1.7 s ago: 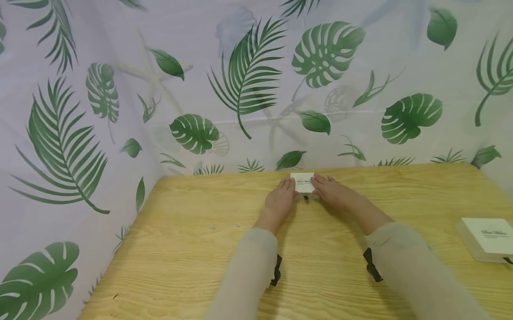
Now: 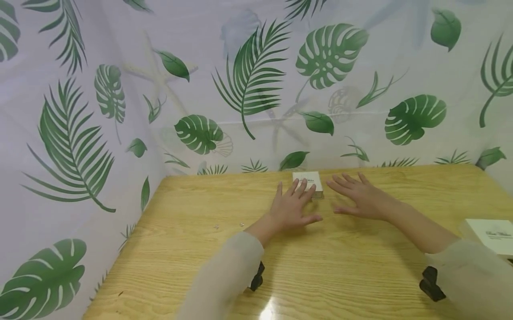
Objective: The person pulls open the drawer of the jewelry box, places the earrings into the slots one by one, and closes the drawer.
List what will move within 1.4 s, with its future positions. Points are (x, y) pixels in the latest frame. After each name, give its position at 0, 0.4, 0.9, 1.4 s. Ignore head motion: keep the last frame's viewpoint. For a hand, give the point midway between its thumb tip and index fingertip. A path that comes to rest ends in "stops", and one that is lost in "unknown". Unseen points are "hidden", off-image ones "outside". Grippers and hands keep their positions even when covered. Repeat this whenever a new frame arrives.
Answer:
left hand: (321, 198) (328, 207) (340, 216) (363, 215)
right hand: (332, 193) (341, 197) (363, 201) (394, 203)

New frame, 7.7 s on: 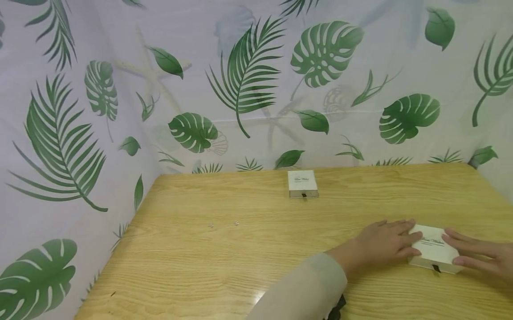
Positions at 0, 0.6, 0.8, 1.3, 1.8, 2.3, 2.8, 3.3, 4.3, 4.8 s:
white jewelry box with drawer: (434, 247) (420, 246) (414, 245) (402, 244) (394, 242) (387, 241) (375, 240) (362, 238) (337, 233) (324, 232)
left hand: (415, 238) (403, 237) unknown
right hand: (441, 245) (426, 241) (420, 241) (408, 237) (399, 236) (397, 238) (385, 236) (372, 233) (347, 230) (334, 228)

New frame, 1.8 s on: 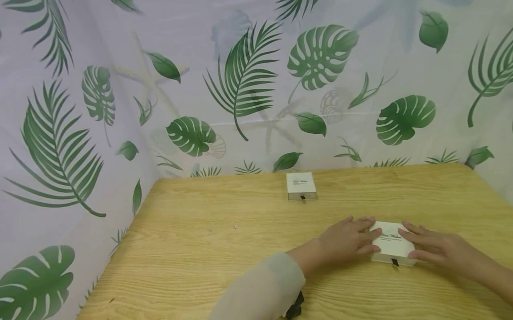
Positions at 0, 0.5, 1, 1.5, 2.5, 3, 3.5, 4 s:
white jewelry box with drawer: (393, 243) (386, 242) (374, 241) (361, 239) (336, 235) (323, 233) (314, 234) (310, 233)
left hand: (378, 234) (373, 235) (362, 234) (351, 232) (327, 230) (315, 229) (306, 228) (303, 228)
right hand: (398, 236) (396, 239) (384, 237) (371, 235) (346, 231) (333, 230) (325, 230) (321, 229)

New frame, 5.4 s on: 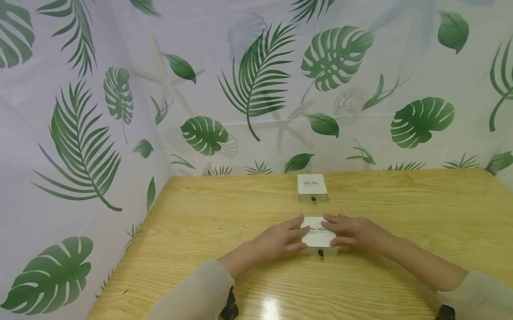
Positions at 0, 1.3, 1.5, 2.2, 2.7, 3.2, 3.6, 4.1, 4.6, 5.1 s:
left hand: (311, 230) (313, 248) (315, 244) (328, 246) (328, 246) (328, 248) (329, 252) (330, 258) (332, 268) (332, 275)

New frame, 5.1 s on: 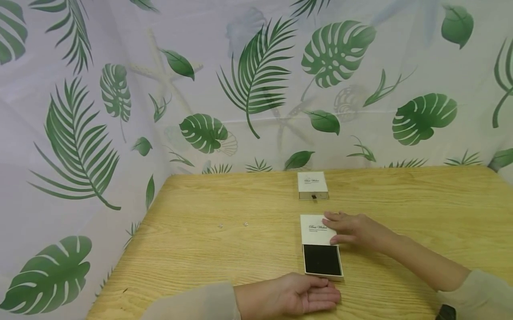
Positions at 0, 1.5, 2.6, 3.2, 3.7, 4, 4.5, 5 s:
left hand: (333, 274) (299, 257) (264, 213) (258, 214) stops

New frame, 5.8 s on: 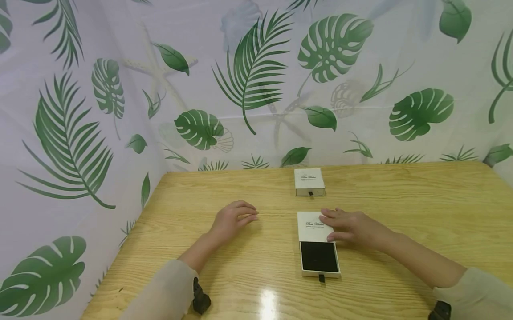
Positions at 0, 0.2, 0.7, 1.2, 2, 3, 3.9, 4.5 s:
small stud earring: (257, 216) (260, 215) (269, 214) (278, 218) (305, 237) (328, 248) stops
left hand: (266, 211) (269, 211) (276, 210) (285, 214) (310, 232) (328, 241) stops

